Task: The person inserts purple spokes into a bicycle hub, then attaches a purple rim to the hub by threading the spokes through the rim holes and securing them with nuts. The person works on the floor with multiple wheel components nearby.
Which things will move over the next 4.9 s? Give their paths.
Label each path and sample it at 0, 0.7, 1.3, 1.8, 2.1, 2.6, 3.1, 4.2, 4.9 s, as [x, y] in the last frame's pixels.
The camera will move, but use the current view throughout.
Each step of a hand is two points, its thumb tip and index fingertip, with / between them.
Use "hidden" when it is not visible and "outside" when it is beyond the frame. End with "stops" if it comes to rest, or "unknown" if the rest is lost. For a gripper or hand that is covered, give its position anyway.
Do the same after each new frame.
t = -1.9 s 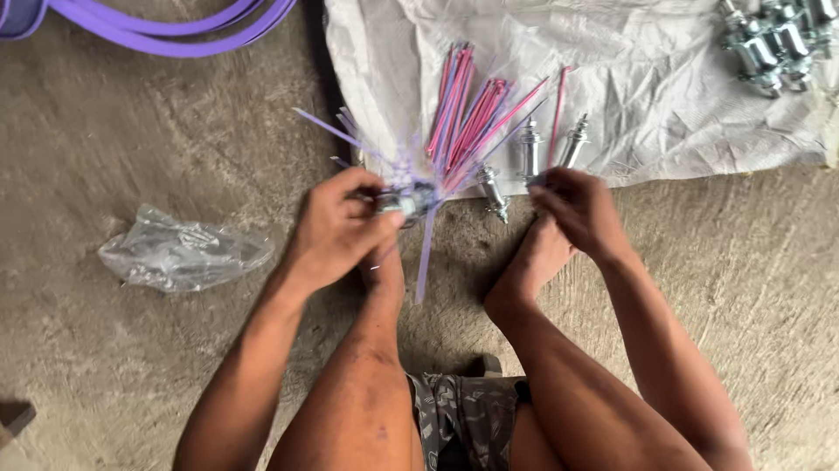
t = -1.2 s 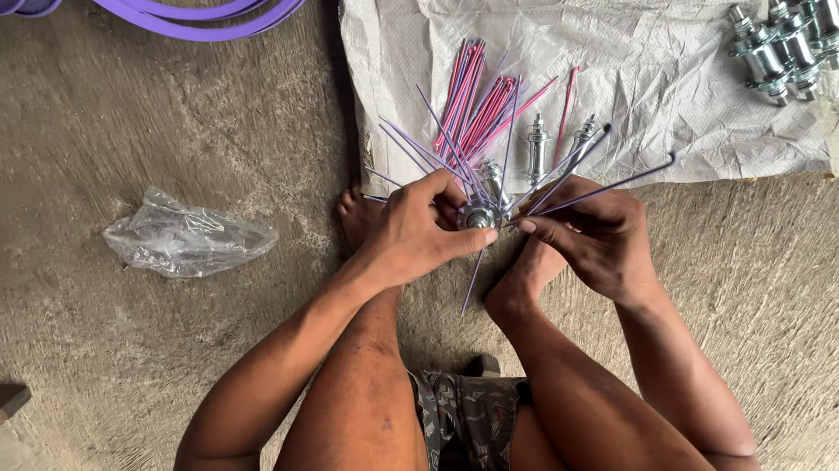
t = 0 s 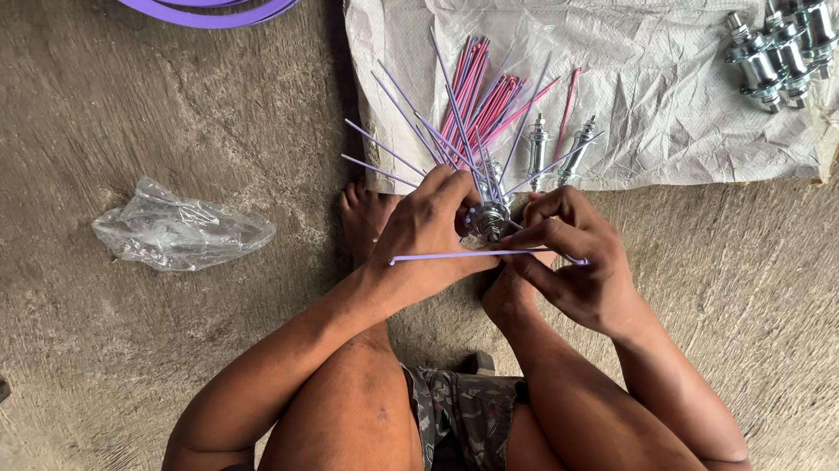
silver hub with purple spokes: [488, 221] [484, 218] [479, 214] [461, 196] [447, 195] [459, 198] [460, 195] [437, 181] [443, 181]
purple spoke: [551, 247] [543, 244] [508, 235] hidden hidden hidden hidden hidden hidden
purple spoke: hidden hidden hidden hidden hidden hidden hidden [592, 79] [524, 183]
left hand: [498, 256]/[470, 201] [497, 246]/[467, 200] [495, 243]/[462, 202] [472, 217]/[444, 184] [460, 209]/[433, 188] [461, 214]/[445, 194] [469, 216]/[438, 195] [442, 197]/[420, 185] [459, 198]/[428, 184]
right hand: [508, 264]/[509, 243] [524, 246]/[525, 230] [499, 240]/[504, 215] [506, 224]/[503, 200] [517, 226]/[506, 207] [614, 271]/[586, 265] [541, 205]/[543, 192] [572, 84]/[580, 83] [516, 178]/[523, 178]

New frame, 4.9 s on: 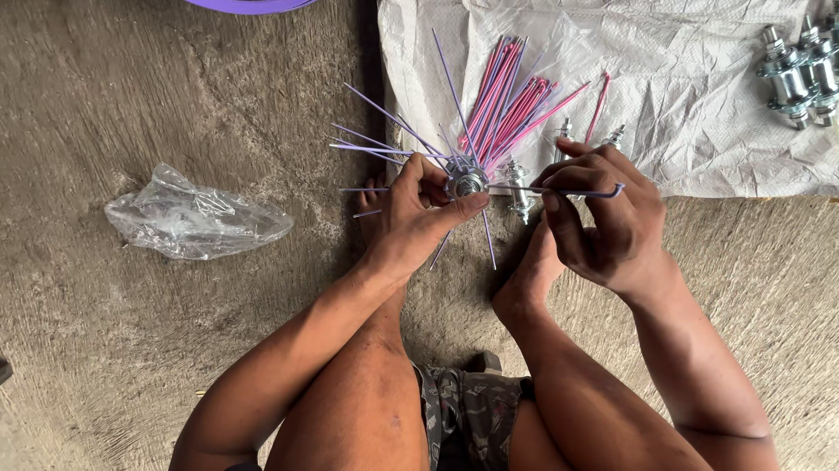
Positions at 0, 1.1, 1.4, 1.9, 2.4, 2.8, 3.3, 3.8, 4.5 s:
silver hub with purple spokes: [467, 182] [447, 182] [445, 183] [447, 179] stops
purple spoke: hidden hidden hidden [534, 101] [543, 180] [492, 191] hidden hidden hidden
left hand: [484, 201]/[450, 184] [464, 202]/[433, 182] [459, 203]/[431, 183] [459, 199]/[434, 183] [473, 197]/[442, 180] [473, 196]/[442, 178] [470, 208]/[437, 188] [467, 199]/[438, 181] [467, 196]/[437, 179]
right hand: [547, 186]/[557, 187] [512, 105]/[518, 97] [482, 104]/[504, 99] [516, 108]/[520, 109] [519, 184]/[525, 180] [486, 206]/[495, 191] [518, 86]/[513, 92] [492, 135]/[494, 134] [491, 153]/[475, 143]

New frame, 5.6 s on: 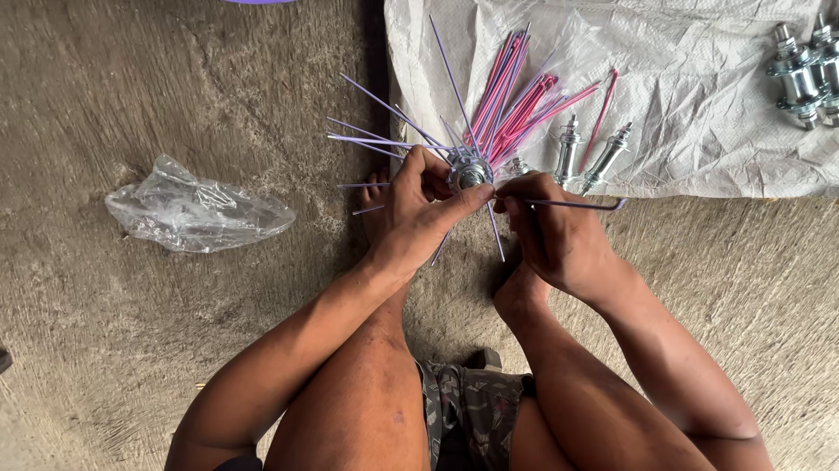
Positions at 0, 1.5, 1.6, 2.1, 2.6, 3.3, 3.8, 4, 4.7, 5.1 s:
silver hub with purple spokes: [469, 174] [469, 186] [469, 186] [495, 218] [501, 246] [501, 247] [490, 214] [489, 212] [480, 204] [467, 219]
purple spoke: [561, 203] [526, 222] [519, 237] hidden hidden hidden hidden hidden hidden hidden
left hand: [484, 191]/[453, 176] [491, 214]/[449, 188] [490, 211]/[450, 189] [518, 250]/[487, 204] [510, 282]/[498, 219] [511, 283]/[485, 234] [511, 239]/[472, 203] [512, 238]/[475, 204] [490, 234]/[459, 198] [482, 249]/[448, 215]
right hand: [504, 203]/[509, 196] [497, 230]/[509, 218] [497, 239]/[502, 218] [538, 194]/[545, 157] [477, 200]/[479, 190] [545, 139]/[570, 148] [513, 244]/[512, 196] [509, 245]/[499, 204] [500, 237]/[509, 201] [616, 72]/[624, 62]

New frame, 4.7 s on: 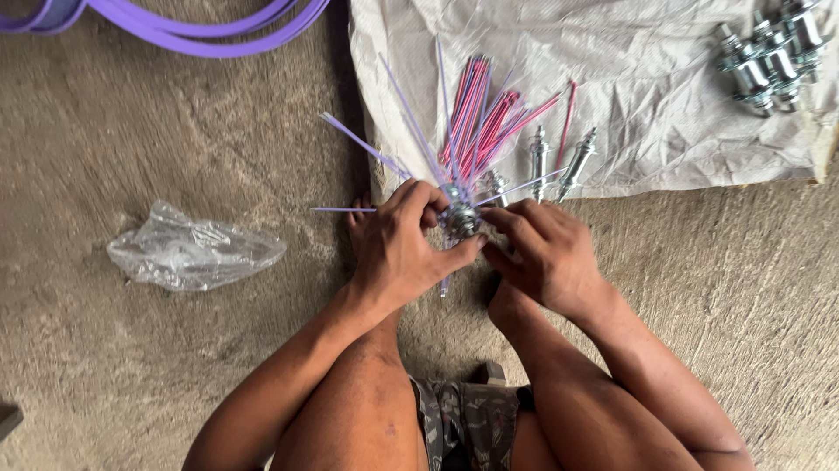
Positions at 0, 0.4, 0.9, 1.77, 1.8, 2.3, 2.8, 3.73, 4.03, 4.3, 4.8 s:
silver hub with purple spokes: [460, 217] [450, 232] [454, 244] [448, 266] [447, 267] [450, 254] [454, 246] [479, 232] [453, 220] [454, 218] [461, 216]
purple wheel rim: hidden hidden hidden outside outside [804, 14] [507, 165] [502, 150] stops
left hand: [472, 245]/[440, 213] [467, 260]/[431, 231] [474, 265]/[439, 229] [465, 300]/[433, 254] [464, 300]/[433, 255] [468, 289]/[435, 245] [467, 286]/[439, 233] [493, 269]/[464, 216] [469, 254]/[436, 210] [473, 250]/[438, 214] [471, 252]/[443, 205]
right hand: [481, 247]/[485, 211] [576, 83]/[582, 73] [489, 2]/outside [461, 136]/[470, 122] [473, 139]/[480, 123] outside/[813, 260] [590, 191]/[589, 210] outside outside outside outside

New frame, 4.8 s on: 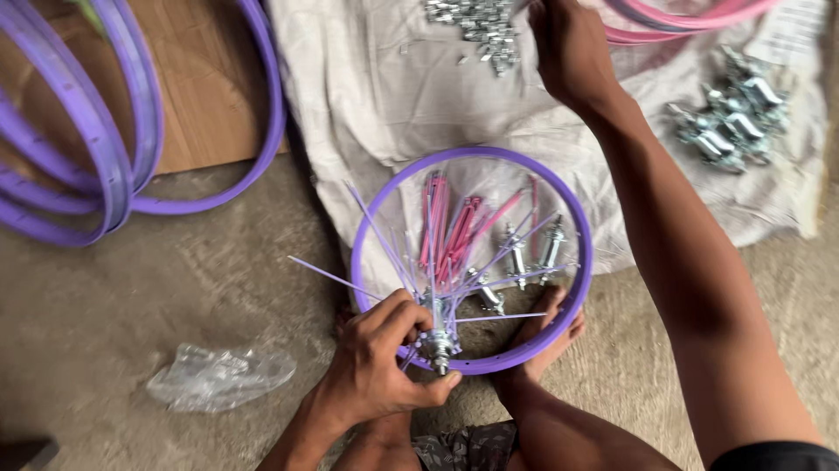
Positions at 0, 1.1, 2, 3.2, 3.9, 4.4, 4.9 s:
silver hub with purple spokes: [439, 340] [473, 328] [468, 306] [487, 316] [491, 304] stops
left hand: [453, 375]/[421, 332] [484, 364]/[460, 317] [481, 335]/[454, 297] [497, 348]/[488, 303] [501, 334]/[485, 293] [502, 335]/[484, 294] [498, 328]/[477, 293]
right hand: [532, 5]/[540, 11] [599, 169]/[594, 153] [620, 247]/[621, 242] [504, 293]/[496, 302] [536, 275]/[508, 270] [520, 269]/[520, 288] [525, 269]/[522, 273]

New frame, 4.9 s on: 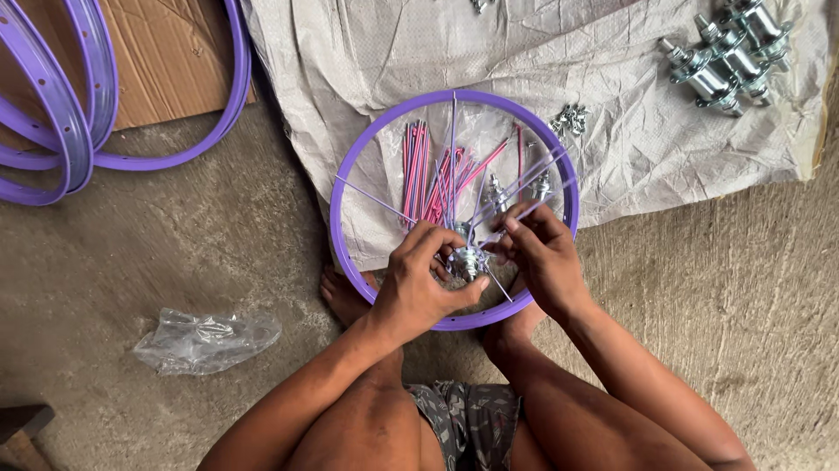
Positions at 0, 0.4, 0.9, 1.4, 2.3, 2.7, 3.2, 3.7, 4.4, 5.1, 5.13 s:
silver hub with purple spokes: [468, 260] [470, 266] [474, 265] [473, 261] [453, 284] [422, 296] [400, 295] [368, 303] [367, 307] [426, 331] [430, 333]
purple wheel rim: [454, 211] [454, 211] [454, 211] [454, 211] [454, 211] [452, 214] [489, 167] [464, 191] [490, 146] [456, 192] [457, 191]
left hand: [482, 282]/[460, 247] [485, 295]/[467, 252] [488, 291]/[470, 247] [491, 284]/[467, 232] [469, 276]/[466, 267] [429, 278]/[426, 274] [401, 281]/[399, 274] [358, 280]/[369, 270] [360, 283]/[367, 278] [431, 306]/[420, 308] [437, 307]/[427, 306]
right hand: [511, 224]/[508, 229] [481, 240]/[474, 242] [492, 226]/[485, 227] [501, 227]/[501, 230] [542, 229]/[533, 221] [535, 141]/[543, 123] [589, 231]/[594, 234] [599, 160]/[617, 146] [580, 223]/[590, 228] [522, 121]/[537, 71] [518, 113]/[530, 65]

